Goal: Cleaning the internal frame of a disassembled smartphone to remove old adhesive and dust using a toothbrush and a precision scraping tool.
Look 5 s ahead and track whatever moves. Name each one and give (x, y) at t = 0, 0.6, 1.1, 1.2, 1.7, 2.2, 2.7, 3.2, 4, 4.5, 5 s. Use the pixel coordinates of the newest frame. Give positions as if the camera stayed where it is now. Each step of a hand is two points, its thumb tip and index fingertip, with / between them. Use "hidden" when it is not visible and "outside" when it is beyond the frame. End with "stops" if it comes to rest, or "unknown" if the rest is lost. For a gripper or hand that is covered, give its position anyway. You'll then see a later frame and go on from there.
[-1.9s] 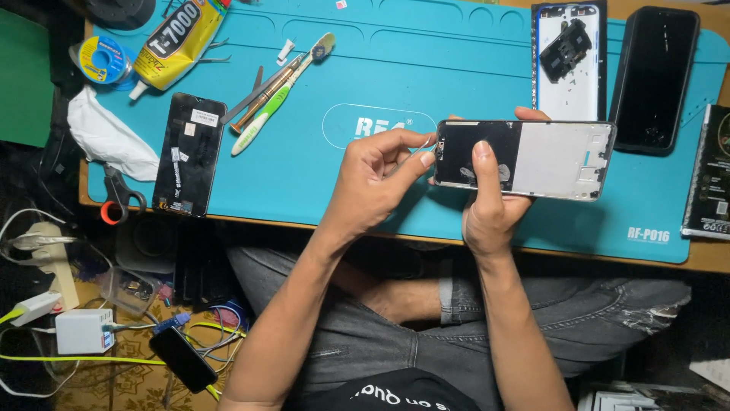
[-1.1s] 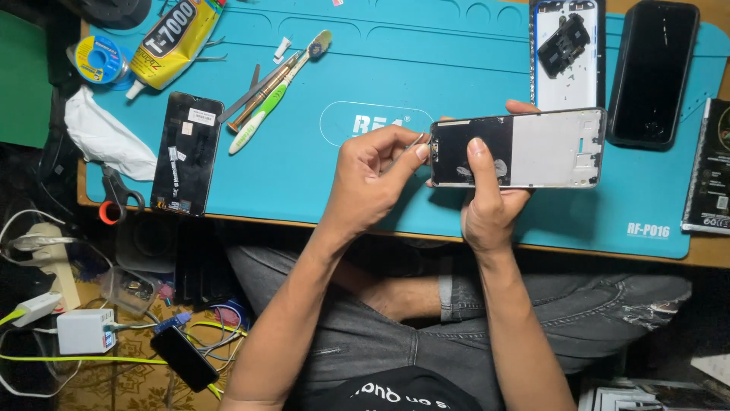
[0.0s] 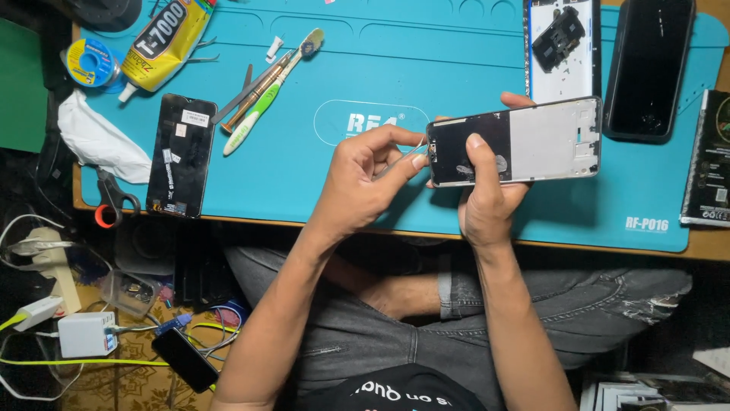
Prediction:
left hand: (425, 157)/(432, 136) (420, 157)/(430, 142) (424, 154)/(433, 143) (424, 154)/(433, 143) (425, 159)/(431, 142) (421, 156)/(427, 136) (418, 146)/(429, 139) (418, 154)/(425, 130) (420, 150)/(427, 131) (422, 142)/(428, 132) (418, 156)/(425, 149)
right hand: (480, 133)/(511, 99) (480, 133)/(512, 97) (481, 132)/(511, 99) (476, 133)/(512, 98) (460, 132)/(506, 99) (470, 142)/(511, 93) (469, 132)/(507, 96) (470, 131)/(511, 100) (469, 143)/(513, 97) (465, 143)/(503, 96) (469, 146)/(523, 76)

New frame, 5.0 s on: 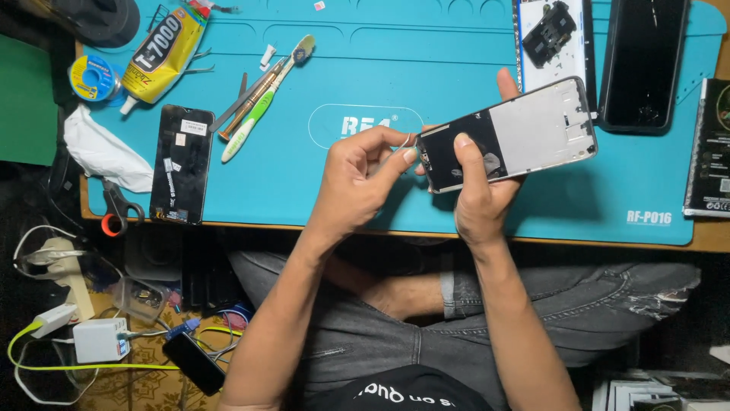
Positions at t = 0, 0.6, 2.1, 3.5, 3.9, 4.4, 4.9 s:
silver and black smartphone frame: (504, 136) (505, 135) (508, 136) (497, 135) (479, 111) (490, 114) (484, 121)
curved metal tweezers: (388, 161) (389, 161) (396, 160) (387, 175) (387, 179) (396, 188) (396, 192)
left hand: (410, 157)/(417, 151) (410, 158)/(418, 148) (420, 157)/(420, 155) (409, 168)/(416, 145) (403, 173)/(410, 153) (412, 187)/(419, 166) (416, 185)/(424, 176)
right hand: (461, 146)/(513, 74) (461, 145)/(509, 73) (465, 146)/(510, 77) (459, 148)/(491, 80) (468, 105)/(486, 80) (562, 95)/(488, 44) (542, 102)/(465, 64)

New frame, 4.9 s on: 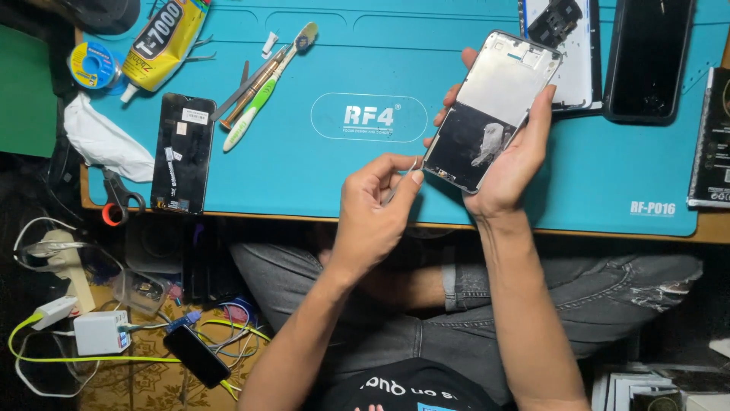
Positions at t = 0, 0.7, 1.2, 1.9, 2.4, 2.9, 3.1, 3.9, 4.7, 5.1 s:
silver and black smartphone frame: (490, 112) (482, 110) (459, 115) (438, 131) (438, 123) stops
curved metal tweezers: (398, 186) (400, 184) (380, 180) (341, 191) (374, 197) (381, 192) (382, 192) (383, 183) stops
left hand: (419, 179)/(427, 170) (422, 179)/(427, 163) (398, 176)/(398, 172) (355, 186)/(355, 172) (389, 190)/(386, 192) (392, 191)/(389, 192) (392, 190)/(389, 192) (394, 179)/(389, 184) stops
right hand: (552, 91)/(470, 51) (539, 81)/(467, 53) (465, 102)/(459, 76) (447, 117)/(469, 85) (449, 101)/(478, 56) (451, 100)/(485, 55) (449, 99)/(484, 54) (446, 98)/(476, 52) stops

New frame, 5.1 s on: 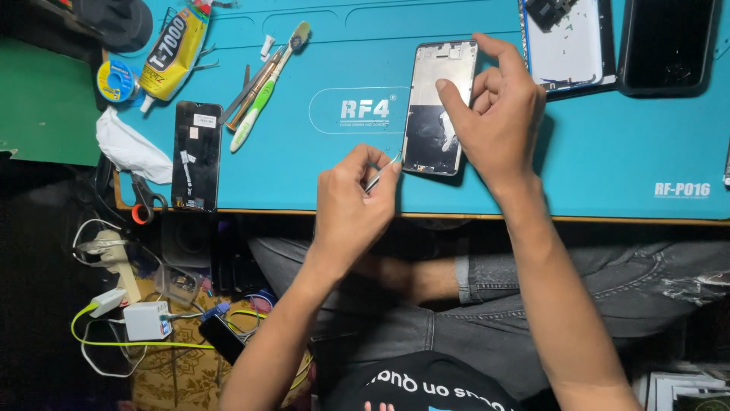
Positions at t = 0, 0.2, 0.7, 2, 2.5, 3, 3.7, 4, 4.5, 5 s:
curved metal tweezers: (379, 177) (381, 168) (381, 166) (383, 138) (382, 148) (385, 126) (386, 115) (382, 120) (384, 99) (383, 111)
left hand: (391, 168)/(388, 177) (391, 162)/(387, 171) (387, 162)/(383, 167) (392, 134)/(388, 138) (391, 145)/(387, 149) (396, 119)/(389, 129) (396, 108)/(390, 118) (393, 113)/(389, 122) (397, 90)/(390, 102) (395, 100)/(392, 114)

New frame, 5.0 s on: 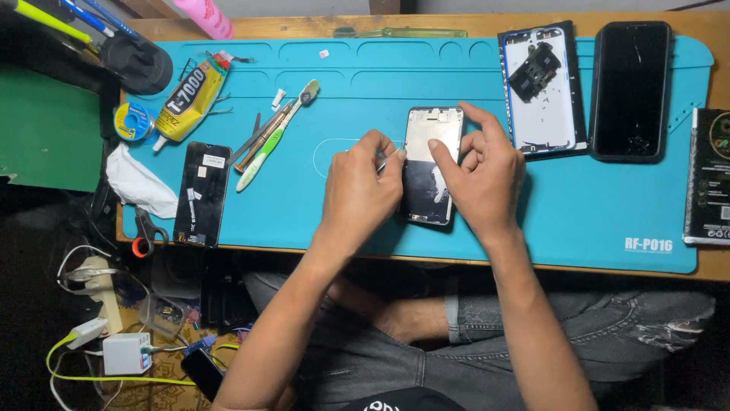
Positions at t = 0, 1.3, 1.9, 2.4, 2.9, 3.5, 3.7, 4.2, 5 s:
curved metal tweezers: (386, 166) (387, 155) (389, 144) (389, 139) (391, 127) (386, 167) (381, 214) (379, 225) (388, 162)
left hand: (397, 156)/(393, 168) (400, 145)/(396, 157) (402, 137)/(397, 149) (401, 130)/(396, 142) (404, 119)/(400, 131) (398, 160)/(395, 170) (392, 210)/(387, 220) (390, 219)/(386, 224) (401, 154)/(392, 162)

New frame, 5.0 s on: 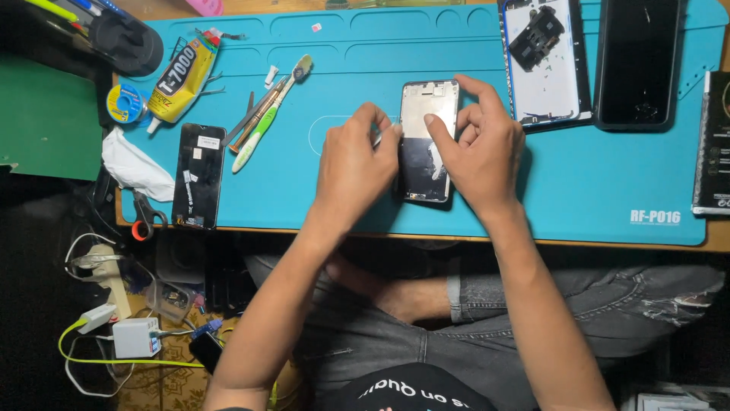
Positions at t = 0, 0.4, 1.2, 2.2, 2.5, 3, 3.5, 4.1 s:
silver and black smartphone frame: (428, 142) (423, 143) (427, 143) (424, 145) (427, 147) (441, 139) stops
curved metal tweezers: (381, 138) (373, 191) (388, 98) (365, 211) (367, 216) (367, 206) (372, 203) (374, 205)
left hand: (394, 130)/(385, 139) (382, 185)/(377, 188) (398, 92)/(390, 99) (376, 208)/(374, 209) (376, 212)/(375, 214) (376, 201)/(375, 203) (380, 198)/(377, 200) (384, 197)/(379, 204)
right hand: (434, 119)/(459, 80) (430, 122)/(454, 81) (433, 121)/(456, 80) (433, 123)/(456, 85) (437, 125)/(461, 89) (453, 123)/(493, 87) (456, 122)/(498, 91) (458, 124)/(501, 94)

